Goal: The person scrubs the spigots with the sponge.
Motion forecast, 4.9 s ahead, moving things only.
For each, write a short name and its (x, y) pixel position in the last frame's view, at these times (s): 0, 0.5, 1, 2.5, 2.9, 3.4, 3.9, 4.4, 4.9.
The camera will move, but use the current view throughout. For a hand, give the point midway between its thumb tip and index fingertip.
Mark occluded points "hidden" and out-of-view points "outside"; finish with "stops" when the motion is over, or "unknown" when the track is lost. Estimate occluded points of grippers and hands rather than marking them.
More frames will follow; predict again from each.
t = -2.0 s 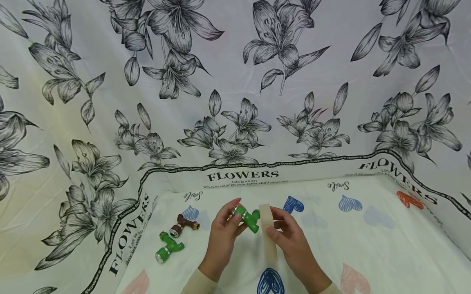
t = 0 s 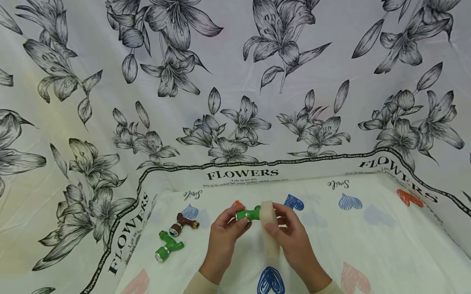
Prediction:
green spigot: (249, 215) (253, 219) (253, 219) (253, 222) (252, 221) (252, 221) (248, 219) (254, 227) (256, 222)
left hand: (241, 214) (244, 218) (244, 218) (247, 224) (244, 222) (243, 221) (242, 219) (255, 231) (252, 225)

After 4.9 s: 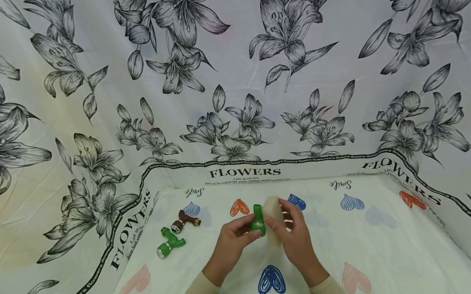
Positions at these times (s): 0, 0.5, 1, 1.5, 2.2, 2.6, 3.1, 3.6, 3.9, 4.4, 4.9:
green spigot: (258, 220) (258, 219) (253, 207) (256, 217) (258, 217) (254, 204) (257, 218) (250, 206) (249, 208) (254, 213) (253, 209)
beige sponge: (274, 221) (274, 221) (262, 225) (270, 221) (272, 221) (261, 227) (273, 221) (261, 231) (261, 230) (271, 231) (266, 233)
left hand: (255, 224) (254, 223) (252, 221) (254, 225) (255, 226) (250, 223) (255, 228) (248, 217) (247, 215) (251, 222) (250, 220)
right hand: (268, 209) (268, 208) (257, 214) (265, 210) (267, 210) (256, 216) (267, 208) (254, 220) (255, 219) (262, 215) (258, 220)

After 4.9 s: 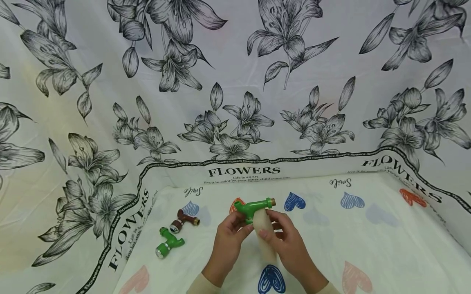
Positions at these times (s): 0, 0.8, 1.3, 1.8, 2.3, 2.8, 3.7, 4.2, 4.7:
left hand: (249, 220) (250, 220) (246, 216) (250, 219) (247, 216) (250, 219) (238, 215) (247, 214) (243, 215)

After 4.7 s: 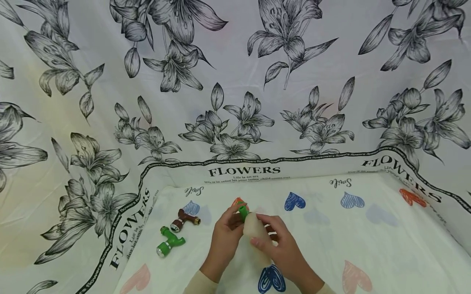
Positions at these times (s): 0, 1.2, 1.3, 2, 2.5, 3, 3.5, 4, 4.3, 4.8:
green spigot: (244, 212) (243, 210) (242, 210) (244, 213) (245, 212) (242, 212) (246, 214) (243, 214) (241, 214) (219, 212)
beige sponge: (257, 236) (262, 226) (261, 227) (266, 222) (265, 228) (264, 225) (269, 221) (264, 228) (261, 228) (259, 233)
left hand: (243, 214) (238, 209) (238, 210) (239, 213) (240, 212) (240, 213) (242, 215) (239, 214) (237, 213) (217, 209)
right hand: (250, 224) (259, 212) (257, 213) (261, 206) (262, 214) (259, 212) (264, 205) (261, 213) (256, 213) (253, 218)

